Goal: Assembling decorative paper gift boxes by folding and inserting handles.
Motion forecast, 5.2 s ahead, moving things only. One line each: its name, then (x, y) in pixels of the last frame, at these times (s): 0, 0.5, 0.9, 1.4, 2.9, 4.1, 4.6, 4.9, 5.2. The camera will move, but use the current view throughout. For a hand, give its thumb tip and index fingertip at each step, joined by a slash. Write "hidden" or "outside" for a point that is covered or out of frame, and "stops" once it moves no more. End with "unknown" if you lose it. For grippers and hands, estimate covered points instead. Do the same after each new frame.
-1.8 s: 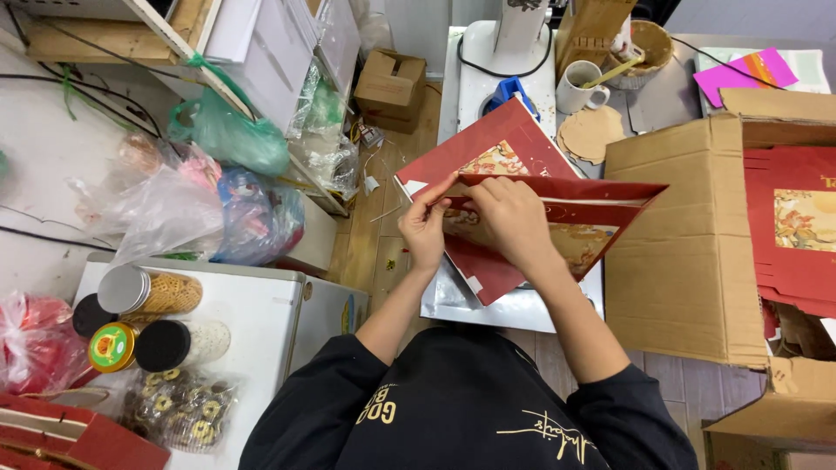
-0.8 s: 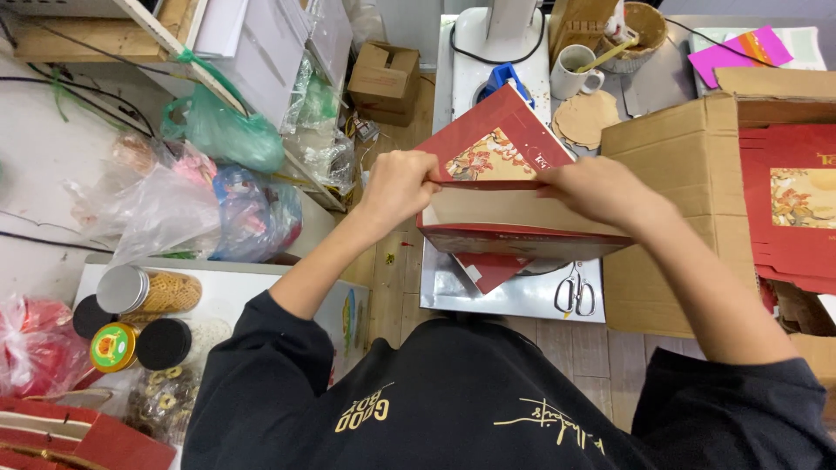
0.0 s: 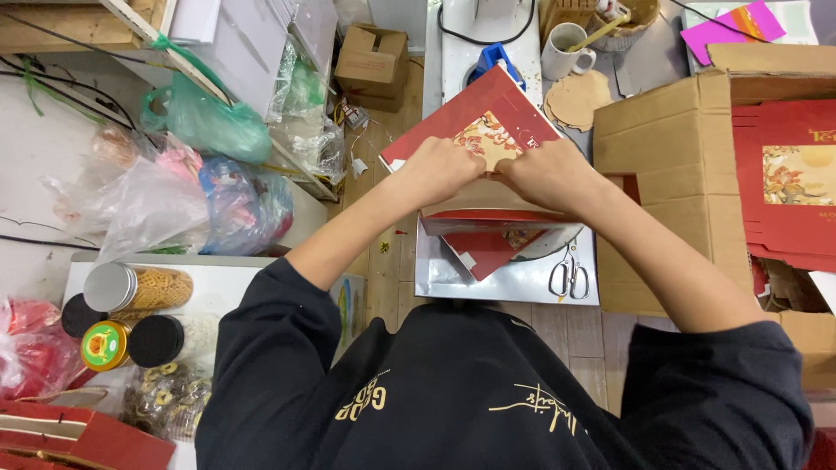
red decorated paper gift bag: (516, 206) (513, 194) (504, 197) (515, 219) (496, 218) (474, 203) (477, 216) (485, 188) (518, 207)
left hand: (465, 171)/(464, 172) (420, 163)/(406, 164) (400, 163)/(402, 163) (441, 208)/(414, 146) (455, 174)/(465, 171) (490, 233)/(474, 224) (488, 200)/(478, 188) (543, 234)/(533, 217) (586, 218)/(568, 211)
right hand: (500, 182)/(516, 178) (587, 184)/(600, 188) (603, 188)/(582, 183) (631, 218)/(631, 170) (585, 209)/(598, 184) (530, 233)/(577, 207) (533, 255)/(572, 229) (621, 214)/(621, 154) (576, 216)/(569, 200)

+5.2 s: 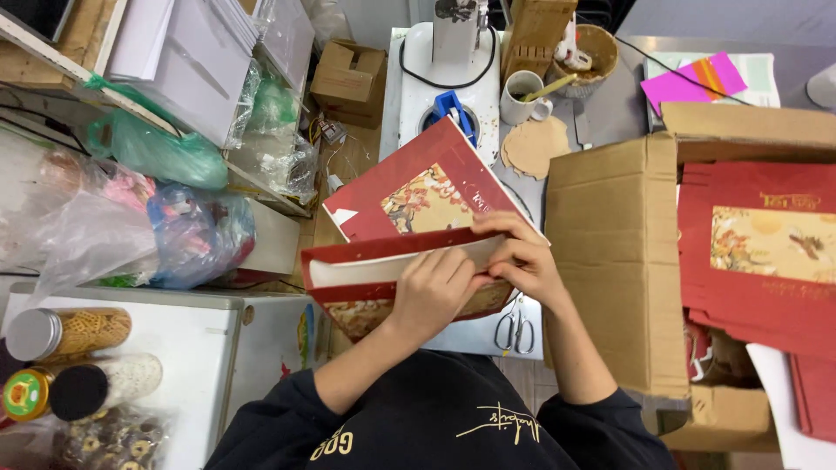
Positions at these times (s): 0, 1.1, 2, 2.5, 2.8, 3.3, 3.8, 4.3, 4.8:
red decorated paper gift bag: (405, 277) (463, 213) (438, 239) (438, 239) (438, 229) (450, 228) (437, 227) (434, 230) (430, 226)
gold rope handle: hidden hidden (590, 287) (538, 334) (513, 264) (511, 259) (496, 267) (490, 267) (501, 269)
left hand: (486, 284)/(466, 277) (456, 258)/(448, 235) (587, 340)/(584, 244) (436, 355)/(439, 335) (476, 244)/(483, 223) (491, 244)/(498, 235) (503, 237)/(497, 234) (507, 239)/(507, 216) (487, 227)/(497, 213)
right hand: (481, 278)/(481, 259) (672, 232)/(678, 232) (604, 285)/(603, 255) (598, 278)/(611, 282) (510, 249)/(512, 240) (512, 247)/(516, 245) (506, 253)/(523, 232) (506, 257)/(525, 226) (510, 297)/(519, 267)

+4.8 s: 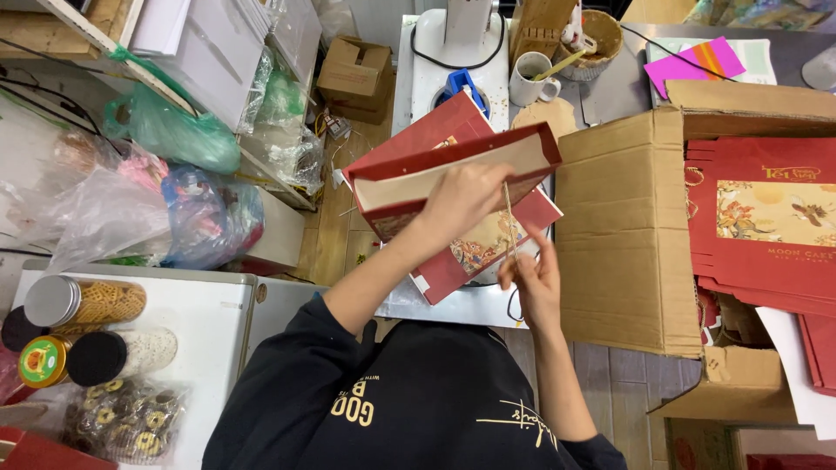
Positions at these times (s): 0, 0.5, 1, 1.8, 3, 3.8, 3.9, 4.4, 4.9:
red decorated paper gift bag: (447, 180) (427, 186) (476, 176) (481, 167) (493, 176) (503, 181) (499, 177) (494, 188) (496, 194)
gold rope handle: (511, 228) (554, 258) (528, 191) (504, 190) (509, 197) (510, 215) (509, 211) (507, 222) (498, 256)
left hand: (499, 186)/(508, 171) (393, 200)/(382, 185) (443, 211)/(448, 199) (445, 219)/(457, 200) (457, 239)/(469, 212) (453, 220)/(461, 215) (449, 219)/(463, 214) (465, 238)/(465, 216) (447, 226)/(461, 212)
right hand: (519, 257)/(526, 230) (644, 302)/(652, 304) (515, 240)/(516, 227) (459, 216)/(466, 215) (462, 234)/(469, 235) (456, 233)/(474, 216) (459, 233)/(474, 219) (465, 242)/(474, 238) (470, 287)/(469, 265)

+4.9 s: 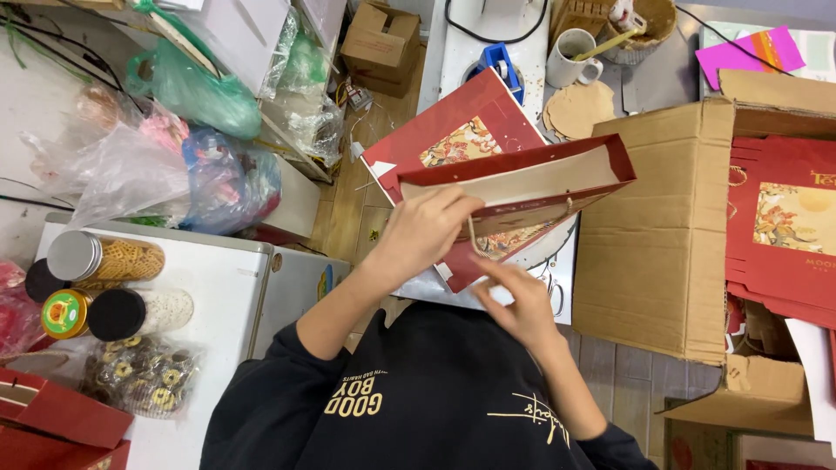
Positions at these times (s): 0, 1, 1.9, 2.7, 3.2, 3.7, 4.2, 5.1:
red decorated paper gift bag: (516, 189) (506, 181) (516, 174) (477, 194) (461, 190) stops
gold rope handle: hidden hidden (699, 187) (765, 212) (524, 213) (521, 225) (526, 240) (521, 233)
left hand: (461, 218)/(477, 204) (469, 160)/(487, 152) (511, 183)/(525, 160) (517, 199)/(523, 187) (502, 200)/(519, 179) (505, 196)/(518, 180) (519, 187)/(520, 182) (507, 205)/(517, 188)
right hand: (481, 282)/(481, 260) (739, 171)/(758, 166) (710, 181)/(715, 172) outside (521, 203)/(526, 200) (522, 196)/(526, 198) (520, 202)/(542, 199) (522, 214)/(537, 211)

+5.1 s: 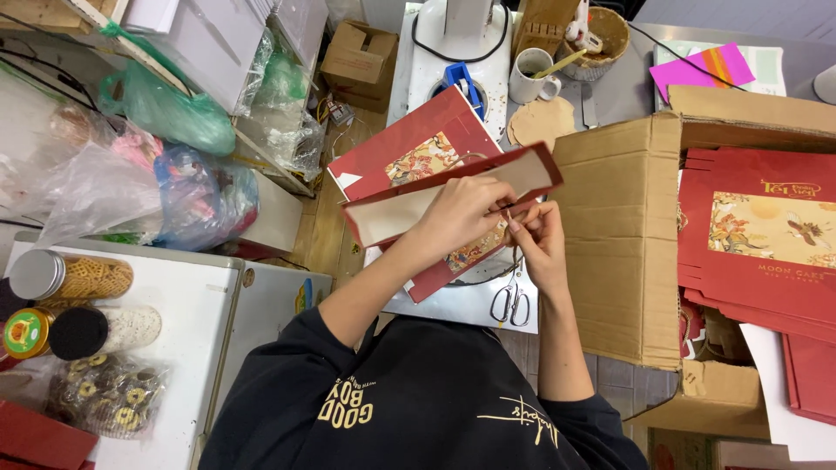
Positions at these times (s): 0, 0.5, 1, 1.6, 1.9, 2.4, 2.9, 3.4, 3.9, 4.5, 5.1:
red decorated paper gift bag: (448, 198) (434, 146) (463, 155) (461, 157) (463, 157) (468, 165) (463, 150) (467, 163) (485, 180) (481, 172) (369, 226)
gold rope handle: (513, 242) (567, 228) (514, 205) (499, 189) (503, 189) (496, 197) (486, 185) (492, 194) (569, 226) (497, 207) hidden
left hand: (500, 215)/(508, 199) (481, 144)/(489, 134) (421, 220)/(427, 182) (420, 210)/(426, 199) (419, 213)/(428, 203) (423, 218)/(432, 207) (431, 209)/(426, 208) (450, 236)/(441, 218) (448, 234)/(435, 224) (441, 258)/(389, 221) (338, 327)/(274, 320)
right hand: (514, 223)/(528, 220) (654, 322)/(650, 320) (530, 265)/(527, 253) (442, 210)/(456, 209) (445, 213)/(466, 210) (445, 217)/(461, 214) (434, 231)/(446, 192) (465, 234)/(469, 205) (576, 264)/(594, 235) (419, 281)/(461, 238) (467, 285)/(480, 222)

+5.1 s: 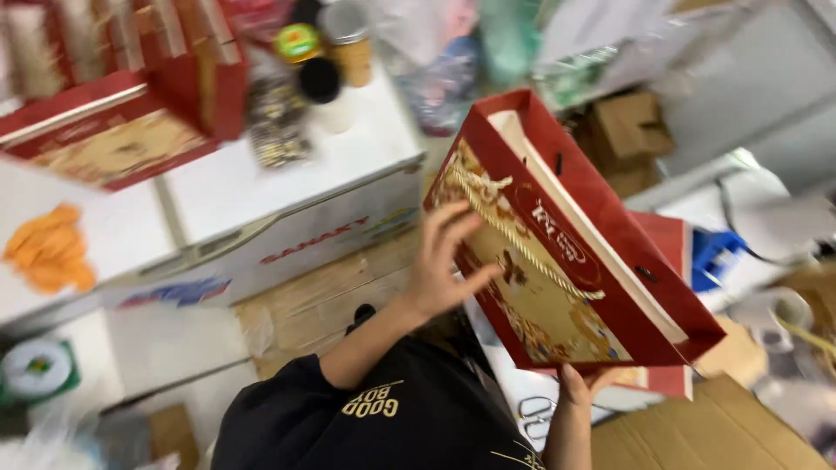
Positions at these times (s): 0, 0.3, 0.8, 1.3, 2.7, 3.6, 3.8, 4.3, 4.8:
red decorated paper gift bag: (555, 242) (458, 223) (184, 202) (104, 209) (206, 94) (729, 236) (722, 216) (725, 259) (671, 250)
gold rope handle: (522, 248) (458, 289) (211, 244) hidden (250, 184) (707, 295) (705, 279) (717, 319) (639, 297)
left hand: (503, 280)/(489, 226) (336, 260)/(309, 198) (69, 303)/(38, 287) (81, 242)/(18, 238) (141, 196)/(152, 164) (587, 266)/(586, 197) (586, 257)/(577, 191) (598, 295)/(592, 224) (544, 271)/(549, 208)
right hand: (568, 364)/(628, 342) (520, 329)/(542, 263) (290, 235)/(299, 208) (173, 221)/(175, 179) (350, 273)/(364, 253) (658, 378)/(704, 357) (612, 350)/(642, 323) (651, 364)/(713, 358) (502, 367)/(517, 352)

